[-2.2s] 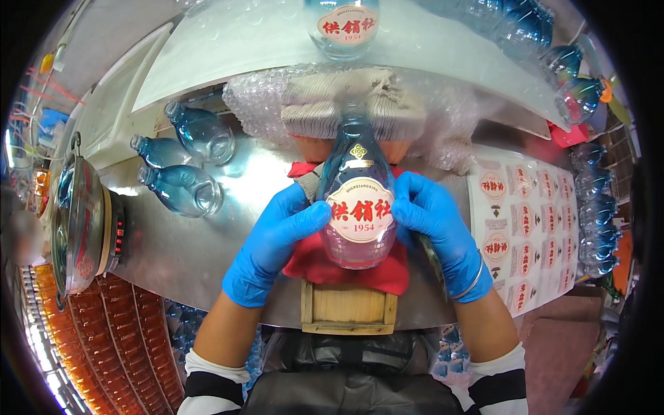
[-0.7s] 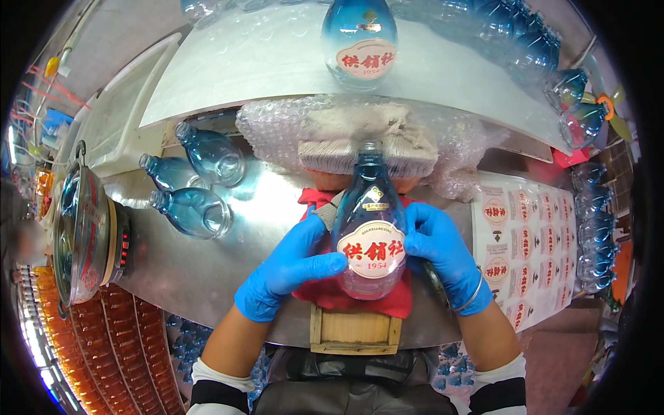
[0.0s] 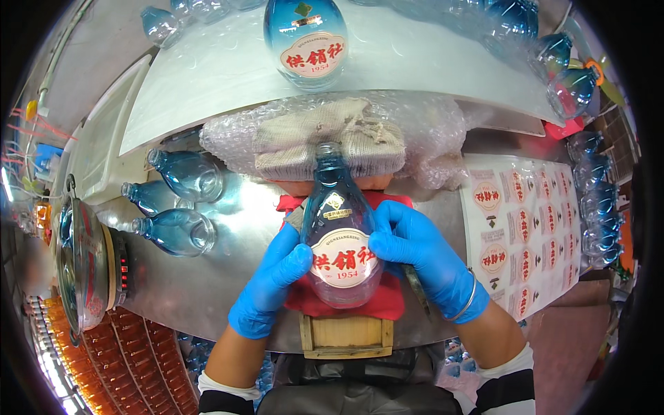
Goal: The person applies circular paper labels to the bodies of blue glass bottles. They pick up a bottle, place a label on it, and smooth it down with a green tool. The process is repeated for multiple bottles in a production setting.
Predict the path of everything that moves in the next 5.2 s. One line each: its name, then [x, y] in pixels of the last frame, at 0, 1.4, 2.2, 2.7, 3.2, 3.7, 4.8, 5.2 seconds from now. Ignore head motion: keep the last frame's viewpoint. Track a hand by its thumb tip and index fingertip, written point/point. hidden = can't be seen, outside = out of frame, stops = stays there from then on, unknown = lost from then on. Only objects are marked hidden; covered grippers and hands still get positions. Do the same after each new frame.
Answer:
green scraper: [416, 287] [417, 243] [387, 208] [368, 200] [359, 286] [385, 277] [402, 302] [407, 308]
left hand: [308, 253]/[318, 202] [375, 309]/[321, 204] [376, 309]/[323, 193] [370, 309]/[301, 191] [371, 307]/[292, 207] [329, 260]/[289, 176] [349, 297]/[318, 233] [335, 295]/[327, 242]
right hand: [367, 240]/[382, 241] [420, 211]/[432, 223] [397, 176]/[410, 163] [361, 181]/[370, 152] [393, 282]/[373, 275] [395, 301]/[385, 302] [427, 226]/[426, 234] [365, 264]/[373, 253]

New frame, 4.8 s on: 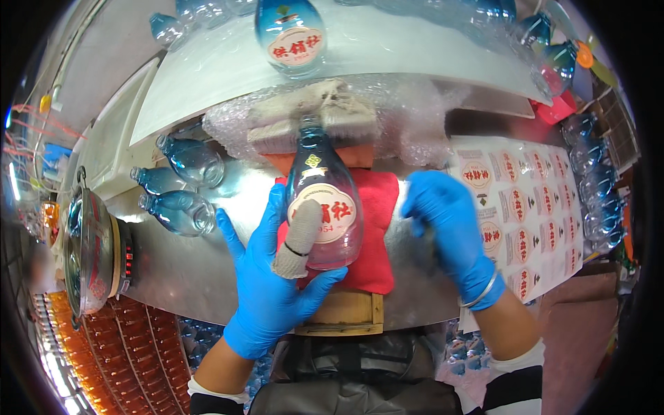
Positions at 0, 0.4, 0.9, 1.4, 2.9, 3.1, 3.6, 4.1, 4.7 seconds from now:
green scraper: [387, 269] [394, 278] [385, 295] [394, 274] [396, 281] [396, 287] [407, 284] [422, 204] [388, 264]
left hand: [338, 269]/[304, 200] [324, 267]/[313, 210] [326, 266]/[281, 198] [295, 239]/[285, 191] [280, 220]/[279, 180] [289, 234]/[281, 184] [297, 241]/[268, 181] [346, 272]/[297, 221] [345, 247]/[308, 200]
right hand: [407, 190]/[408, 201] [348, 230]/[359, 222] [348, 243]/[363, 235] [354, 226]/[371, 225] [354, 235]/[365, 227] [352, 242]/[364, 228] [363, 239]/[371, 234] [435, 184]/[429, 176] [380, 265]/[378, 254]

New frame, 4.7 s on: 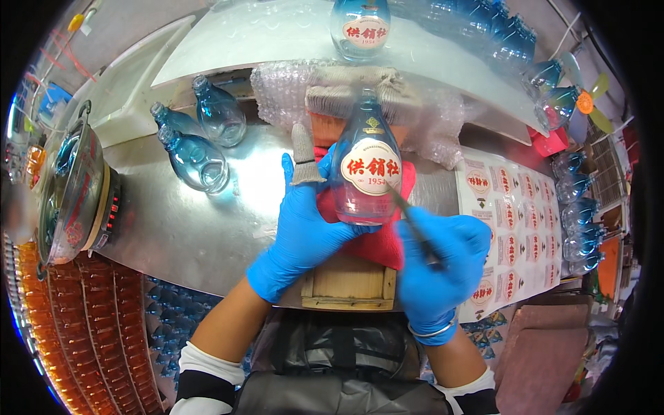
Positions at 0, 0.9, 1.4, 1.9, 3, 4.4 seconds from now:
blue glass bottle with label: [367, 166] [368, 164] [371, 154] [360, 162] [369, 165] [510, 402]
green scraper: [417, 230] [436, 233] [412, 234] [408, 225] [395, 250] outside
left hand: [368, 219]/[337, 169] [357, 231]/[352, 162] [351, 231]/[379, 192] [354, 231]/[328, 151] [375, 229]/[330, 137] [459, 289]/[510, 244]
right hand: [408, 232]/[411, 218] [422, 240]/[430, 216] [419, 214]/[420, 216] [419, 208]/[422, 213] [403, 272]/[387, 266] outside/[507, 413]

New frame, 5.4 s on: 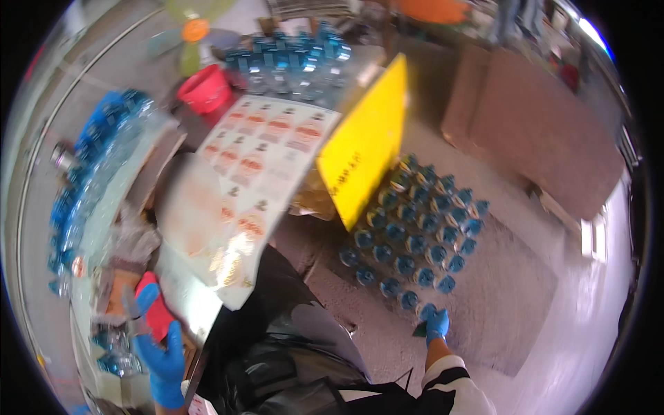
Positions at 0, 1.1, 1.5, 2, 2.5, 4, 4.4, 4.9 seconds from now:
green scraper: [420, 329] hidden hidden hidden hidden hidden hidden [226, 151]
blue glass bottle: hidden outside [113, 413] outside [68, 390] [130, 305] [134, 308] [135, 312]
left hand: [172, 328]/[134, 289] [101, 400]/[108, 405] [103, 398]/[107, 401] unknown
right hand: [432, 310]/[438, 314] [205, 225]/[210, 230] [210, 215]/[215, 224] [214, 201]/[219, 213] [194, 168]/[194, 193] [145, 323]/[138, 281] [147, 312]/[142, 292] [208, 170]/[198, 159]

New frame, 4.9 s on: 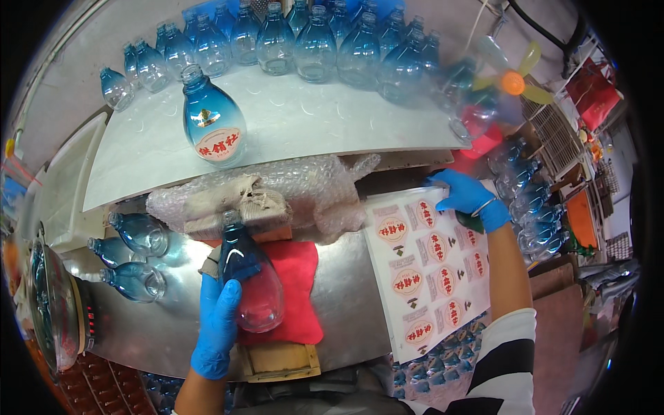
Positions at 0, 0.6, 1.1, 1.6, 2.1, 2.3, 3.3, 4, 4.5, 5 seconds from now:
green scraper: [469, 221] [463, 216] [421, 245] [298, 311] [298, 346] [299, 359] [315, 338] [319, 337] [349, 297] [312, 331]
round label with red characters: hidden hidden hidden [253, 296] [262, 290] [259, 290] [257, 271] [255, 275] [253, 274] [247, 273]
left hand: [232, 282]/[229, 245] [249, 280]/[236, 243] [282, 305]/[228, 244] [271, 321]/[230, 251] [244, 267]/[246, 236] [245, 259]/[251, 241] [249, 308]/[226, 252] [241, 309]/[223, 252] [244, 313]/[223, 253] [247, 311]/[220, 258]
right hand: [437, 207]/[432, 181] [436, 203]/[442, 186] [432, 217]/[429, 212] [251, 276]/[241, 262] [273, 305]/[300, 300] [269, 312]/[295, 307] [283, 298]/[293, 288] [287, 300]/[295, 292] [366, 266]/[342, 264] [321, 316]/[334, 325]

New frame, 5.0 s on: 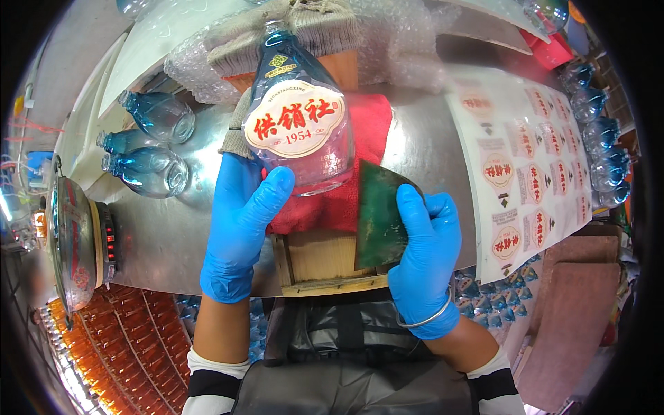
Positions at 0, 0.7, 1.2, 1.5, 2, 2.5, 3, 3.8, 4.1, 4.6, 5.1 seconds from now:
green scraper: [384, 218] [378, 218] [373, 208] [356, 189] [324, 229] [381, 152] [366, 203] [312, 204] [277, 38] [307, 98] [386, 187]
blue glass bottle: [301, 116] [296, 116] [306, 111] [308, 110] [303, 112] [304, 119] [304, 119] [294, 103] [304, 124] [304, 120] [304, 117]
round label with red characters: [295, 119] [292, 123] [310, 117] [317, 115] [318, 119] [309, 131] [307, 136] [300, 133] [314, 147] [309, 143] [314, 138]
left hand: [290, 171]/[256, 109] [263, 158]/[260, 114] [286, 161]/[260, 104] [278, 148]/[264, 97] [253, 144]/[266, 95] [290, 178]/[260, 97] [287, 191]/[264, 111] [300, 59]/[320, 72] [240, 60]/[301, 70] [239, 119]/[283, 96] [275, 135]/[276, 94]
right hand: [400, 193]/[415, 211] [394, 202]/[420, 217] [401, 178]/[416, 192] [352, 250]/[333, 243] [368, 266]/[314, 254] [406, 189]/[394, 189] [392, 234]/[361, 247] [359, 235]/[315, 236] [271, 65]/[252, 25] [368, 124]/[316, 107] [333, 135]/[367, 123]

